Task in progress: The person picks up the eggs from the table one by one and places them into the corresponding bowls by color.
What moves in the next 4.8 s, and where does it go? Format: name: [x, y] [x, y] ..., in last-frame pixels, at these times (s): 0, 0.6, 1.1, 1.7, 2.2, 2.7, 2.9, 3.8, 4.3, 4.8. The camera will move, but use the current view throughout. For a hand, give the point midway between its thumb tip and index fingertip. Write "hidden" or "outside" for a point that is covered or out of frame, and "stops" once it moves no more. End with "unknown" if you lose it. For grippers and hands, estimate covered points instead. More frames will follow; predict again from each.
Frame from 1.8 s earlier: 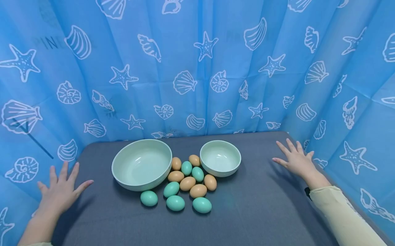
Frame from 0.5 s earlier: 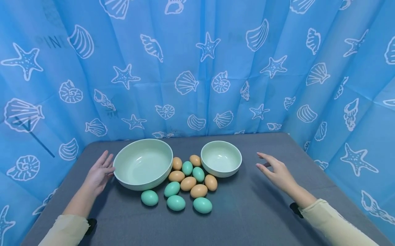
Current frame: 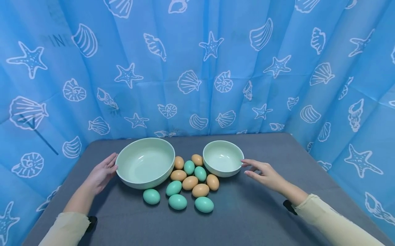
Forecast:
teal egg: [204, 204] [204, 204] [204, 204] [204, 204] [204, 204] [204, 205] [205, 206] [206, 193] [202, 181] [195, 173]
right hand: [247, 167] [233, 172] [224, 182] [213, 202] [209, 205] [208, 206] [209, 207] [210, 193] [206, 181] [199, 172]

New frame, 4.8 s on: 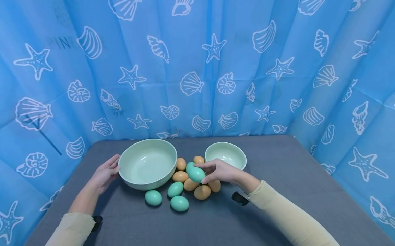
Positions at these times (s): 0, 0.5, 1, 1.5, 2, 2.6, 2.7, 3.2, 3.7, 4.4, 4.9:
teal egg: [197, 174] [190, 167] [180, 163] [169, 160] [160, 159] [150, 160] [148, 159] [147, 169] [148, 175] [143, 172] [143, 172]
right hand: [201, 174] [194, 166] [184, 161] [174, 159] [165, 158] [155, 157] [154, 157] [150, 166] [152, 171] [156, 167] [155, 164]

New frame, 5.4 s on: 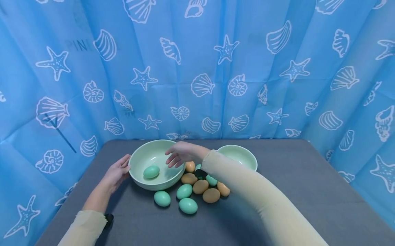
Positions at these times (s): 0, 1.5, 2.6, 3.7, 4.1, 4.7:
teal egg: [188, 206] [188, 206] [188, 206] [188, 189] [182, 174] [173, 164]
right hand: [170, 154] [193, 202] [192, 209] [190, 191] [185, 176] [176, 164]

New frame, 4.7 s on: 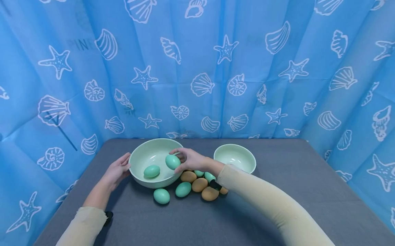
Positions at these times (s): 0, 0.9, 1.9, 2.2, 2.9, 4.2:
teal egg: [173, 162] [163, 154] [163, 160] stops
right hand: [175, 162] [166, 152] [166, 156] [166, 157] [171, 151] [184, 171]

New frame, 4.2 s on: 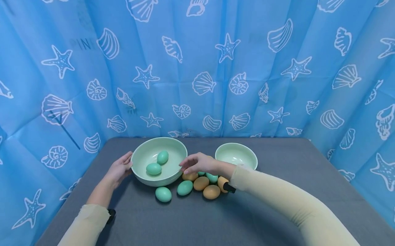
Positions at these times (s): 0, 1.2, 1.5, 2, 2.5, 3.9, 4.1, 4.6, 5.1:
teal egg: [185, 188] [184, 187] [184, 187] [184, 187] [184, 183] [166, 165] [165, 166] [163, 168] [162, 170]
right hand: [186, 169] [186, 187] [187, 187] [186, 186] [186, 181] [170, 163] [168, 164] [166, 167] [165, 168]

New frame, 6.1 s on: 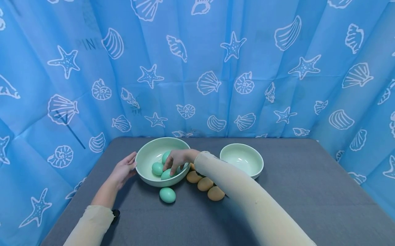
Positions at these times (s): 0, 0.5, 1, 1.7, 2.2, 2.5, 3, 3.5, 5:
right hand: [170, 173] [171, 170] [175, 160] [184, 159] [183, 176] [181, 185] [176, 192] [173, 200] [177, 194]

